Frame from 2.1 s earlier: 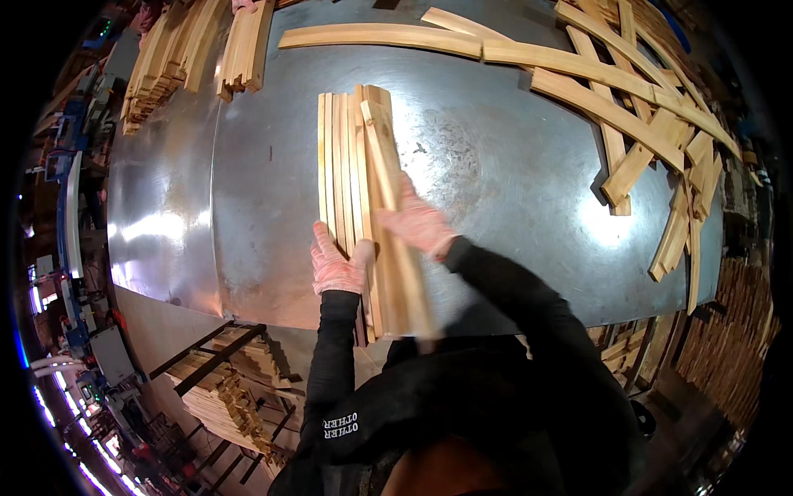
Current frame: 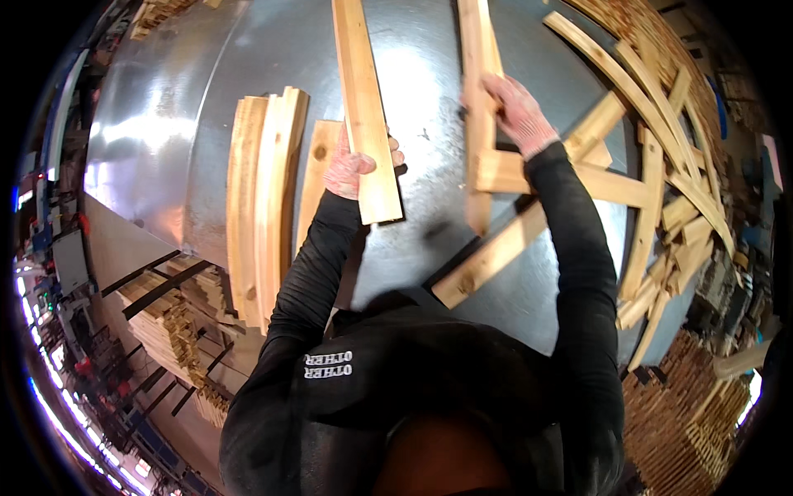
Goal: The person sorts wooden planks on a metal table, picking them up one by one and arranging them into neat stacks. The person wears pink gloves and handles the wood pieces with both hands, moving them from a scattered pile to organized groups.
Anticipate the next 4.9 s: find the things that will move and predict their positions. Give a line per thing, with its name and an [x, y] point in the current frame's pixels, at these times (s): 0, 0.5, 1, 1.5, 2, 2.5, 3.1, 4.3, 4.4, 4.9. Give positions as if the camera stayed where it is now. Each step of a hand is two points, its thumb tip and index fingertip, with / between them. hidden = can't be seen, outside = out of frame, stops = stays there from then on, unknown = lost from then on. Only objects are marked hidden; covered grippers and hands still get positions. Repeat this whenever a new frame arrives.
stack of curved wooden planks: [263, 205] [263, 205] [263, 205] [263, 205] [263, 205] [274, 215] [262, 195] [250, 168] [246, 170] [245, 198]
pale curved plank: [364, 112] [408, 141] [439, 129] [265, 181] [178, 154] [175, 176] stops
plank with a large dark knot: [316, 180] [316, 180] [316, 180] [316, 180] [316, 180] [316, 180] [316, 180] [277, 222] stops
wide plank with small knots: [508, 242] [508, 242] [508, 242] [508, 242] [508, 242] [424, 177] [372, 194] hidden hidden hidden
light wooden plank: [477, 112] [461, 94] [469, 114] [436, 103] [437, 112] stops
long curved plank: [564, 180] [479, 226] [484, 245] [484, 245] [484, 245] [484, 245] [484, 245] [484, 245] [484, 245] [493, 260]
left hand: [371, 169]/[374, 115] [422, 214]/[408, 173] [439, 228]/[413, 190] [266, 226]/[271, 194] [191, 200]/[180, 192] [267, 240]/[230, 229] [278, 260]/[235, 225] [279, 250]/[231, 217] [273, 251]/[230, 221] [405, 261]/[382, 213]
right hand: [484, 93]/[476, 81] [444, 153]/[448, 131] [428, 216]/[473, 181] [438, 209]/[474, 176] [395, 214]/[432, 174] [412, 217]/[459, 185] [392, 229]/[383, 194] [321, 162]/[349, 137] [410, 172]/[461, 160] [512, 228]/[558, 231]

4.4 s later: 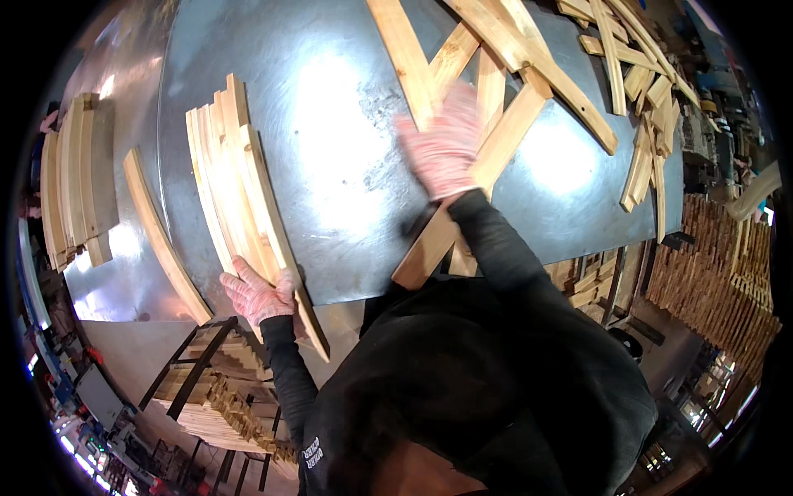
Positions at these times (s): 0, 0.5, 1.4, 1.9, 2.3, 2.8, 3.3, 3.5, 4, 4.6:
stack of curved wooden planks: [230, 198] [241, 225] [241, 225] [241, 225] [241, 225] [247, 219] [235, 221] [235, 221] [235, 221] [147, 177]
pale curved plank: [160, 239] [160, 239] [160, 239] [160, 239] [167, 245] [208, 209] [203, 219] [203, 219] [203, 219] hidden
light wooden plank: [406, 62] [406, 62] [336, 160] [171, 208] [173, 230] [222, 207] hidden hidden hidden hidden
long curved plank: [489, 161] [504, 184] [495, 146] [421, 105] [430, 96] [365, 127] [308, 145] [318, 173] [288, 228] hidden
long knotty plank: [491, 93] [491, 93] [512, 210] [405, 55] [424, 128] [394, 167] [344, 170] [338, 164] [298, 188] hidden
left hand: [288, 268]/[233, 256] [427, 213]/[385, 177] [366, 221]/[360, 206] [201, 272]/[184, 271] [215, 279]/[185, 281] [237, 296]/[228, 281] [364, 217]/[339, 192] [358, 274]/[332, 245] [224, 253]/[205, 249] [121, 178]/[116, 151]
right hand: [396, 129]/[439, 99] [508, 148]/[549, 137] [486, 154]/[509, 115] [401, 115]/[429, 66] [423, 127]/[445, 82] [392, 164]/[371, 156] [342, 162]/[337, 161] [309, 155]/[334, 138] [278, 182]/[299, 148] [200, 116]/[205, 68]

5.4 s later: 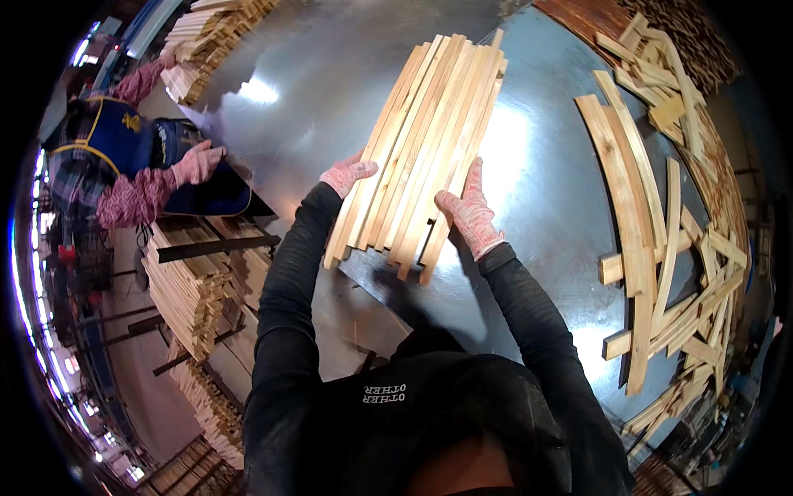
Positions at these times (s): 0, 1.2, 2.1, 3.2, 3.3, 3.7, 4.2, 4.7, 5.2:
stack of curved wooden planks: [424, 151] [354, 128] stops
plank with a round knot near its end: [644, 332] [648, 318] [530, 271] [495, 250] stops
orange-brown plank: [616, 186] [616, 186] [594, 181] [608, 234] [623, 230] [533, 242] [505, 239] [499, 222] [448, 175]
pale yellow plank: hidden [649, 171] [649, 171] [557, 233] [538, 231] [519, 222] stops
plank with a reddish streak: hidden [687, 302] [687, 302] [687, 302] [687, 302] [687, 302] [645, 283] [591, 273] [578, 217]
pale grained plank: hidden hidden hidden [707, 284] [707, 284] [707, 284] [701, 277] [676, 287] hidden
left hand: [372, 165]/[371, 153] [526, 271]/[527, 267] [540, 295]/[529, 286] [581, 284]/[578, 279] [566, 291]/[556, 279] [560, 295]/[552, 288] [517, 290]/[513, 272] [497, 267]/[500, 254] [444, 250]/[427, 228]
right hand: [437, 194]/[476, 160] [612, 288]/[638, 276] [620, 264]/[638, 249] [597, 311]/[586, 301] [604, 313]/[602, 298] [644, 252]/[670, 256] [661, 290]/[686, 265] [620, 272]/[606, 251] [557, 273]/[598, 252]

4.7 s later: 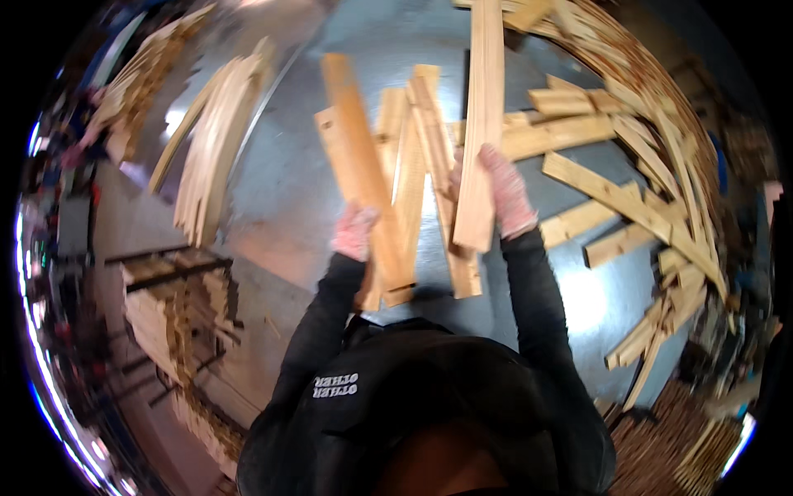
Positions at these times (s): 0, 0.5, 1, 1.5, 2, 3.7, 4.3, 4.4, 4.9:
plank with a round knot near its end: [343, 174] [343, 174] [343, 174] [340, 201] [317, 197] hidden hidden hidden [337, 174]
orange-brown plank: [365, 174] [290, 147] [202, 145] [202, 150] [205, 145] hidden hidden hidden [196, 166]
plank with a reddish streak: [441, 180] [417, 135] [425, 133] [386, 163] [336, 143] hidden hidden hidden [350, 155]
left hand: [364, 213]/[369, 201] [296, 206]/[287, 195] [237, 186]/[220, 180] [353, 206]/[321, 186] [223, 190]/[191, 178] [423, 227]/[402, 207] [495, 279]/[482, 259] [485, 269]/[471, 243] [391, 238]/[344, 212]
right hand: [473, 166]/[457, 155] [422, 197]/[458, 161] [442, 202]/[475, 170] [393, 181]/[379, 187] [284, 181]/[311, 157] [585, 429]/[583, 430] [597, 414]/[601, 415] [603, 410]/[608, 411] [466, 243]/[487, 216]

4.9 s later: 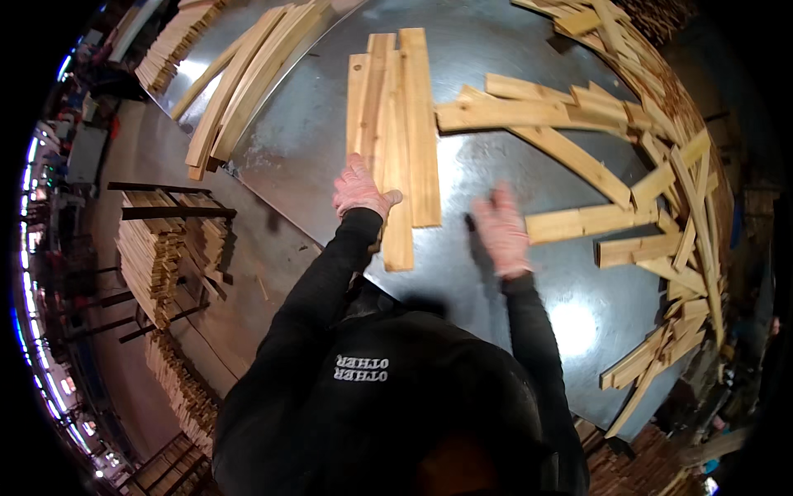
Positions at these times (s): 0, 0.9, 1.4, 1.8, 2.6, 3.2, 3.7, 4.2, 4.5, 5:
pale plank with a ringed knot: [395, 167] [395, 167] [326, 162] [319, 163] [314, 128] [288, 145] stops
plank with a round knot near its end: [356, 118] [343, 154] [378, 148] [386, 150] hidden hidden hidden hidden hidden hidden
plank with a reddish streak: [372, 105] [398, 147] hidden hidden hidden hidden hidden hidden hidden hidden
pinkish wooden plank: hidden hidden hidden hidden [533, 20] [533, 20] outside [450, 64] [430, 107] [337, 124]
yellowish wooden plank: hidden hidden hidden hidden hidden [512, 36] [528, 29] [468, 49] [418, 113] [385, 147]
broad tan plank: hidden hidden hidden hidden [584, 47] [584, 47] [584, 47] [538, 90] [444, 108] [394, 145]
left hand: [399, 198]/[355, 163] [367, 209]/[328, 171] [301, 194]/[329, 187] [301, 202]/[317, 193] [289, 207]/[265, 177] [343, 95]/[320, 69] [489, 60]/[471, 25] [419, 98]/[450, 107] [416, 162]/[421, 145] [312, 203]/[303, 188]
right hand: [476, 211]/[501, 190] [418, 210]/[421, 196] [321, 222]/[325, 195] [366, 202]/[396, 168] [507, 86]/[528, 76] [527, 94]/[545, 99] [506, 120]/[549, 120] [522, 156]/[502, 127] [420, 190]/[438, 163] [346, 232]/[385, 200]

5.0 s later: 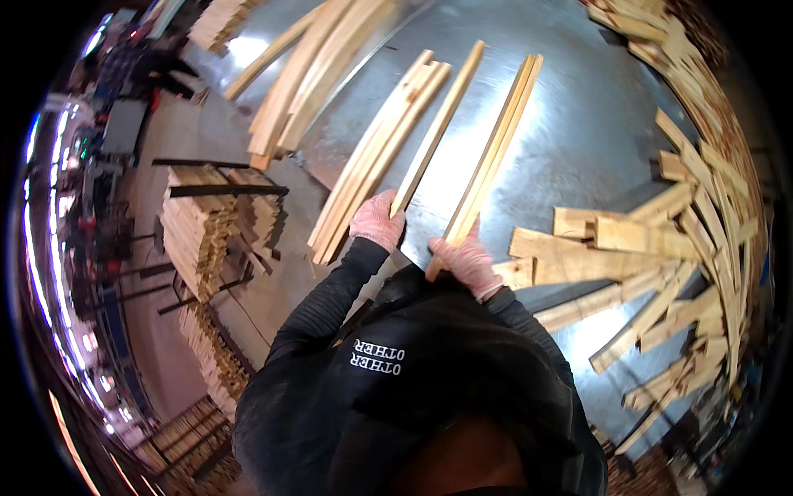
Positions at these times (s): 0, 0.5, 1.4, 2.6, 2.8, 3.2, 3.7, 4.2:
orange-brown plank: [291, 81] [291, 81] [295, 67] [318, 57] stops
pinkish wooden plank: [436, 130] [411, 144] hidden hidden hidden hidden hidden hidden
broad tan plank: [493, 164] [460, 129] [421, 125] [421, 125] [421, 125] [421, 125] [421, 125] hidden
pair of long curved planks: hidden hidden hidden [618, 108] [598, 120] [568, 140] [487, 133] [427, 129]
light knotty plank: hidden hidden hidden [709, 225] [709, 225] [709, 225] [702, 234] [627, 234]
left hand: [403, 208]/[393, 190] [314, 151]/[287, 146] [302, 103]/[283, 103] [496, 209]/[498, 188] [533, 185]/[533, 186] [552, 182]/[546, 188] [467, 196]/[457, 179] [403, 205]/[378, 168]
right hand: [434, 241]/[471, 210] [414, 208]/[427, 200] [281, 130]/[300, 112] [647, 168]/[666, 146] [617, 183]/[612, 180] [560, 226]/[566, 223] [681, 206]/[701, 233] [598, 264]/[595, 244]

